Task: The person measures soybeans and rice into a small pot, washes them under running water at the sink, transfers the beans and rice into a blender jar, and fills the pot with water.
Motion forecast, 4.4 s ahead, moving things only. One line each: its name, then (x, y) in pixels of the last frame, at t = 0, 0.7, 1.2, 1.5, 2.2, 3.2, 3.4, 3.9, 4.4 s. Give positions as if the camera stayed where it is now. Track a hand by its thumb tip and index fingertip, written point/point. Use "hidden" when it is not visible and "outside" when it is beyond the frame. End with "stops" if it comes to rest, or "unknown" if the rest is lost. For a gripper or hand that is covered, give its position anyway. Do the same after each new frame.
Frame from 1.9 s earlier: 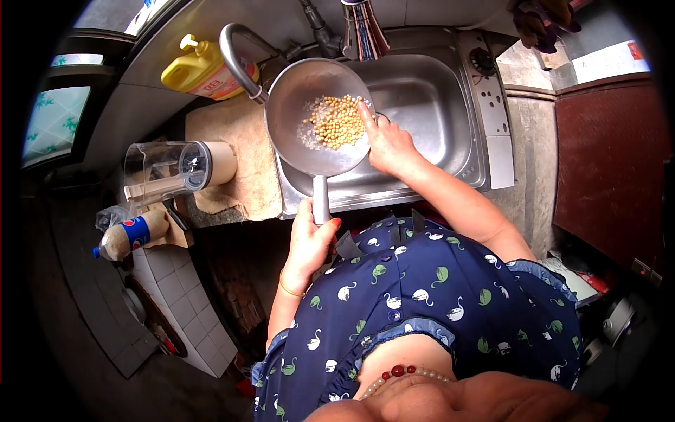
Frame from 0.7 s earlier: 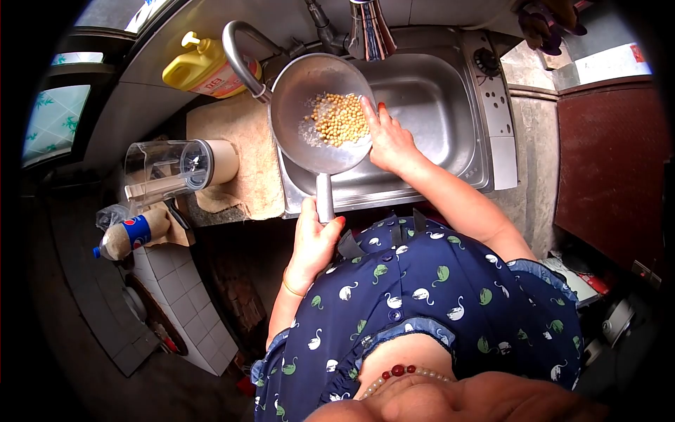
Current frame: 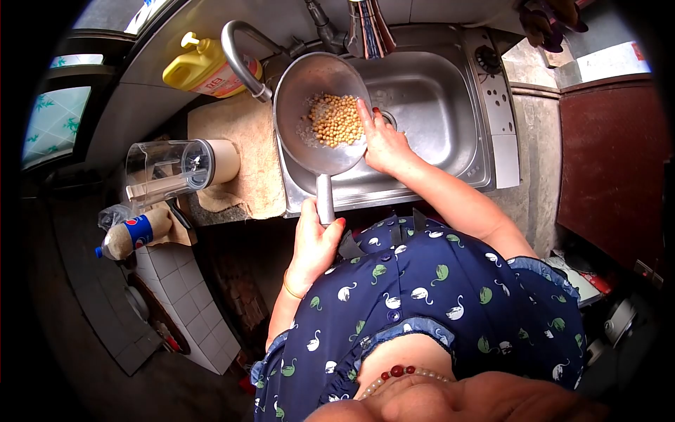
small metal pot with handle: (322, 114) (322, 114) (321, 116) (320, 118) (311, 126) (339, 112) (343, 105) (344, 95) (340, 97)
soybeans and rice mixture: (333, 120) (331, 120) (329, 122) (328, 123) (320, 130) (362, 112) (369, 106) (369, 97) (359, 97)
left hand: (339, 221)/(327, 206) (340, 224)/(327, 206) (337, 223)/(320, 206) (336, 225)/(319, 208) (330, 232)/(315, 213) (342, 206)/(342, 192) (347, 200)/(346, 187) (351, 190)/(347, 179) (349, 190)/(345, 179)
right hand: (371, 147)/(364, 100) (369, 148)/(362, 100) (365, 151)/(359, 103) (360, 153)/(356, 106) (353, 159)/(347, 113) (393, 49)/(379, 23) (368, 33)/(360, 20) (376, 38)/(369, 31) (370, 33)/(368, 30)

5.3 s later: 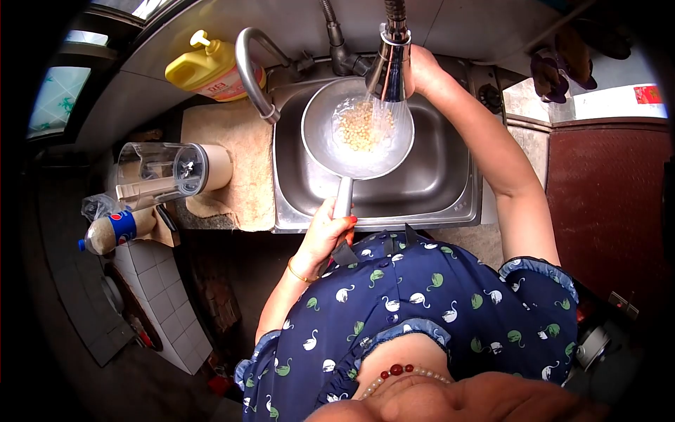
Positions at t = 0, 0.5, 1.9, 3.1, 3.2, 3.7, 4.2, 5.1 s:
small metal pot with handle: (358, 129) (360, 131) (373, 142) (366, 146) (362, 146) (346, 142) (329, 138) (329, 135)
soybeans and rice mixture: (362, 127) (364, 130) (382, 136) (353, 145) (361, 145) (345, 141) stops
left hand: (355, 219)/(352, 207) (355, 221)/(353, 208) (359, 232)/(358, 218) (351, 241)/(351, 226) (351, 239)/(347, 227) (342, 234)/(338, 221) (331, 235)/(326, 218) (333, 238)/(328, 219)
right hand: (387, 72)/(392, 69) (385, 71)/(391, 68) (359, 153)/(354, 150) (361, 157)/(350, 140) (362, 166)/(354, 155) (363, 158)/(358, 151) (397, 155)/(380, 120) (387, 163)/(379, 122)

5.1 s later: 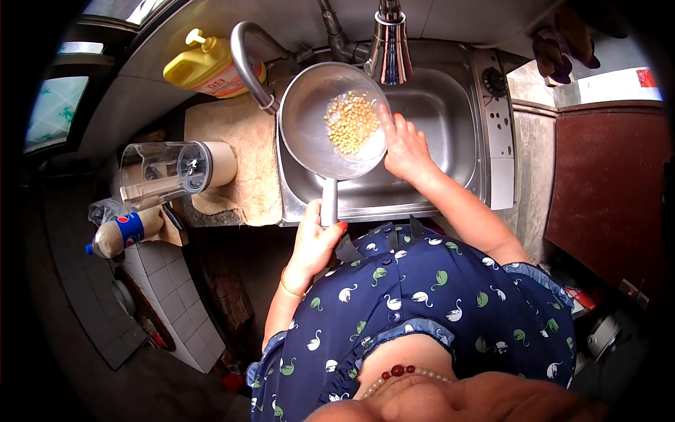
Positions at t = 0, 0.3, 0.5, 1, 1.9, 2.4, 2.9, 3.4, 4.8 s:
small metal pot with handle: (334, 121) (331, 121) (328, 124) (320, 130) (315, 130) (313, 129) (313, 130) (313, 132) (320, 128)
soybeans and rice mixture: (351, 123) (349, 123) (345, 125) (339, 130) (334, 129) (335, 129) (335, 130) (335, 133) (340, 130)
left hand: (343, 225)/(337, 206) (341, 225)/(334, 207) (338, 227)/(330, 212) (335, 233)/(325, 219) (333, 237)/(320, 220) stops
right hand: (394, 148)/(384, 107) (389, 149)/(380, 108) (384, 150)/(376, 109) (375, 154)/(366, 113) (370, 156)/(361, 112) (368, 157)/(360, 111) (365, 156)/(360, 111) (363, 158)/(359, 114) (367, 158)/(366, 114)

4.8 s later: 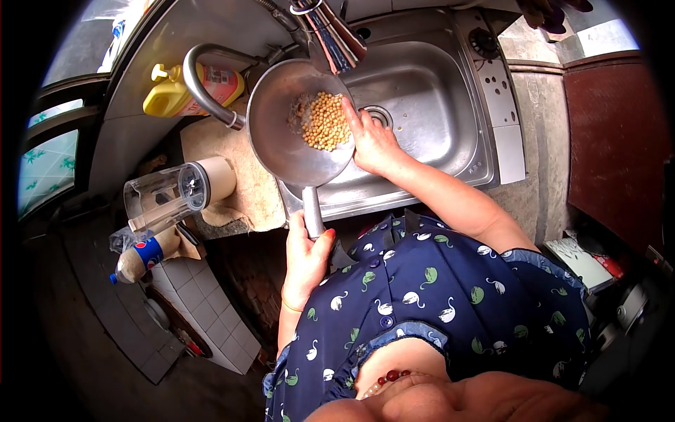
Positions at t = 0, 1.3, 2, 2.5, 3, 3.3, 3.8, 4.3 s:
right hand: (360, 144)/(348, 99) (353, 142)/(343, 93) (351, 144)/(342, 96) (351, 146)/(343, 97) (350, 149)/(343, 100) stops

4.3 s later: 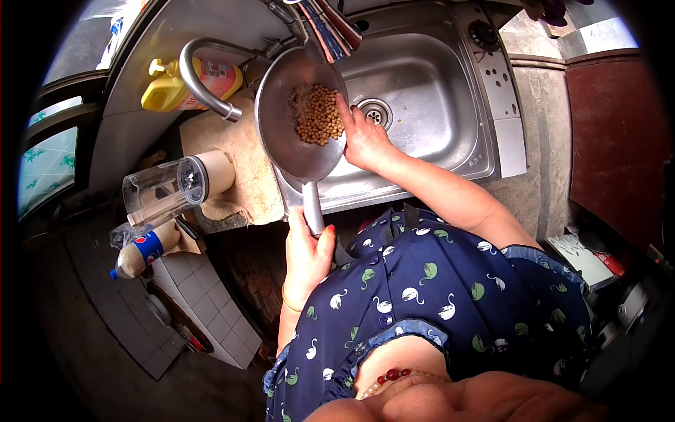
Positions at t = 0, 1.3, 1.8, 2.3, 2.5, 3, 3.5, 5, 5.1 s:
small metal pot with handle: (302, 113) (280, 156) (274, 160) (261, 168) (264, 169) (292, 157) (312, 145) (328, 135) (330, 135)
soybeans and rice mixture: (316, 113) (306, 142) (301, 144) (287, 149) (289, 150) (318, 144) (333, 137) (348, 134) (349, 135)
left hand: (329, 228)/(314, 211) (313, 243)/(309, 230) (310, 245)/(305, 232) (303, 249)/(297, 237) (305, 249)/(300, 237) (323, 242)/(317, 230) (337, 237)/(333, 221) (348, 229)/(343, 215) (349, 228)/(344, 215)
right hand: (350, 143)/(342, 94) (409, 115)/(400, 107) (402, 119)/(394, 113) (393, 122)/(391, 119) (393, 124)/(389, 120) (333, 123)/(322, 123) (337, 123)/(333, 127) (351, 113)/(331, 116) (351, 112)/(329, 114)

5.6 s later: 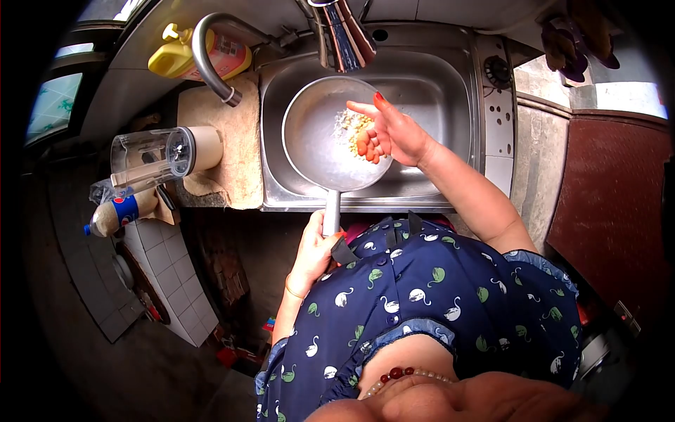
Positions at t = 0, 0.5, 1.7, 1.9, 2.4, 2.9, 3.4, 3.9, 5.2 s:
small metal pot with handle: (337, 134) (340, 133) (173, 216) (98, 229) (72, 181) (69, 163) (75, 153) (78, 151) (80, 162)
soybeans and rice mixture: (354, 130) (368, 137) (233, 175) (143, 167) (126, 130) (145, 108) (144, 116) (152, 111) (231, 150)
left hand: (344, 233)/(339, 217) (344, 231)/(341, 217) (222, 348)/(212, 321) (178, 345)/(165, 321) (138, 291)/(127, 271) (135, 285)/(124, 266) (140, 283)/(122, 263) (143, 282)/(123, 259) (154, 281)/(137, 262)
right hand: (376, 93)/(351, 106) (348, 149)/(329, 117) (333, 188)/(286, 178) (293, 187)/(238, 187) (117, 101)/(98, 113) (150, 96)/(140, 93) (124, 92)/(101, 95) (152, 107)/(139, 116) (161, 125)/(156, 141)

